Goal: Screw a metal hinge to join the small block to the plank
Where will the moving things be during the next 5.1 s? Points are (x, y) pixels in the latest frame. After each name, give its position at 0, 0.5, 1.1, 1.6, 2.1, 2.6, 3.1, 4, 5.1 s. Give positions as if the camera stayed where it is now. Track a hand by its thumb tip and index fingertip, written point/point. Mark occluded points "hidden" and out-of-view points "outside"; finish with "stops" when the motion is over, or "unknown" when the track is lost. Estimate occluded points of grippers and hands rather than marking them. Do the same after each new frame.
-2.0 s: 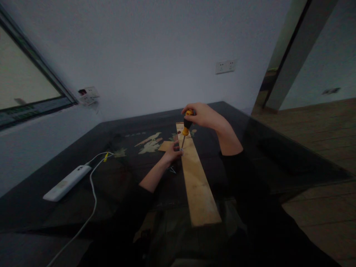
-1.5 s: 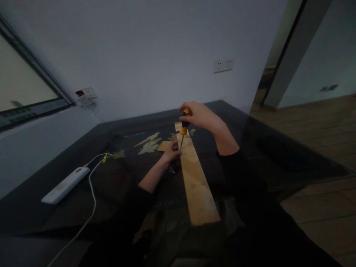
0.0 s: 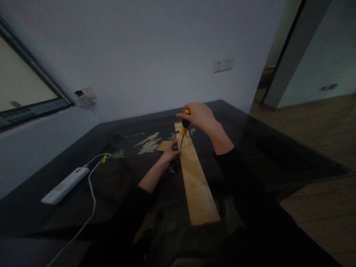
yellow and black screwdriver: (184, 130) (184, 130) (184, 130) (183, 130) (183, 130) (183, 130) (183, 130) (183, 131) (188, 119)
right hand: (178, 114)/(184, 115) (186, 120)/(179, 116) (184, 121)/(180, 116) (182, 118)/(180, 116) (181, 119)/(179, 116) (182, 121)/(178, 117) (182, 121)/(178, 117) (181, 122)/(178, 117) (191, 110)/(199, 108)

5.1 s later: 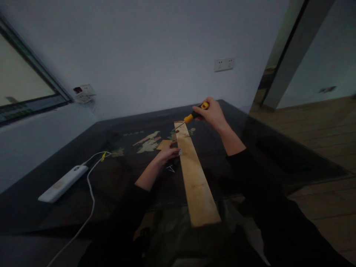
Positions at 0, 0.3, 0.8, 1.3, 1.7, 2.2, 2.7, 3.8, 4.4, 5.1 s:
yellow and black screwdriver: (189, 118) (199, 124) (201, 130) (199, 132) (197, 134) (198, 134) (197, 134) (210, 131) (205, 134) (187, 128)
small metal screw: hidden hidden hidden hidden (176, 169) (177, 147) (181, 149) stops
left hand: (181, 149)/(178, 142) (178, 148)/(176, 142) (171, 162)/(171, 163) (175, 173)/(174, 171) (177, 168)/(175, 169) (177, 150)/(178, 147) (181, 149)/(182, 148) (183, 152)/(183, 150) stops
right hand: (192, 109)/(201, 107) (210, 125)/(215, 125) (207, 132)/(205, 131) (202, 138)/(203, 134) (200, 139)/(201, 135) (200, 139)/(201, 135) (200, 138)/(202, 134) (220, 120)/(221, 122) (213, 125)/(215, 124) (184, 119)/(186, 113)

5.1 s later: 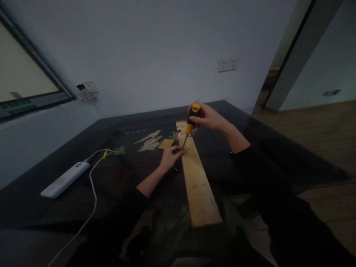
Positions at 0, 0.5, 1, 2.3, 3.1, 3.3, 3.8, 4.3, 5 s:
right hand: (188, 119)/(190, 112) (179, 118)/(179, 109) (179, 116)/(184, 113) (180, 118)/(184, 113) (181, 121)/(177, 116) (179, 119)/(179, 116) (179, 117)/(179, 115) (182, 118)/(178, 116) (180, 117)/(181, 115)

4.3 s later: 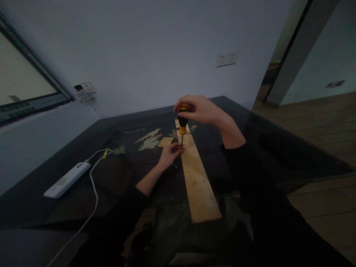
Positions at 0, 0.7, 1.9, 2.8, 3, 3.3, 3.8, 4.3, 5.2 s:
right hand: (179, 115)/(175, 113) (177, 114)/(178, 112) (180, 113)/(176, 114) (175, 113)/(178, 111) (179, 114)/(175, 114) (173, 111)/(181, 112) (175, 111)/(178, 112) (180, 111)/(178, 112) (173, 117)/(176, 115)

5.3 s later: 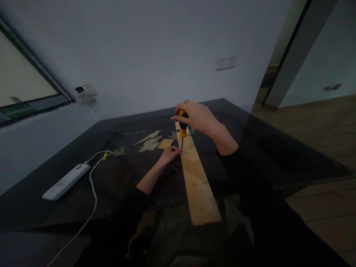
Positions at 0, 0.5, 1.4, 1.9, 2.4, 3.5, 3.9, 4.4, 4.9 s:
right hand: (173, 118)/(176, 116) (176, 116)/(180, 115) (181, 118)/(176, 117) (179, 118)/(177, 115) (175, 117)/(179, 116) (178, 118)/(179, 117) (181, 121)/(177, 117) (178, 120)/(182, 118) (175, 118)/(183, 119)

